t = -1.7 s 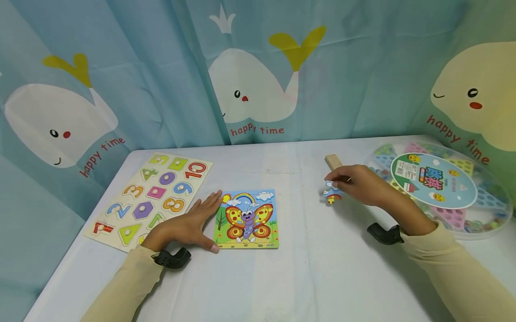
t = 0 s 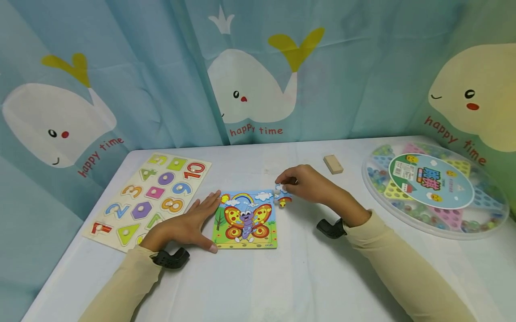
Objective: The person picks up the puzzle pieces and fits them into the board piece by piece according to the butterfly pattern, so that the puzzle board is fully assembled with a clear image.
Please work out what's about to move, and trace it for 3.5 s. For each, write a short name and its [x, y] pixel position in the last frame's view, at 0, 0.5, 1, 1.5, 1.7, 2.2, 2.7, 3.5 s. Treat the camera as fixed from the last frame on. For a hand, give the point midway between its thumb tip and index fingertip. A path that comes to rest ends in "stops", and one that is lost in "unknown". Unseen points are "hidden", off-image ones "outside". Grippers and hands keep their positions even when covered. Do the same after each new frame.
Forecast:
colorful jigsaw puzzle piece: [281, 197] [268, 197] [261, 200] stops
right hand: [291, 186] [278, 186] [270, 192] [268, 196] [268, 199] stops

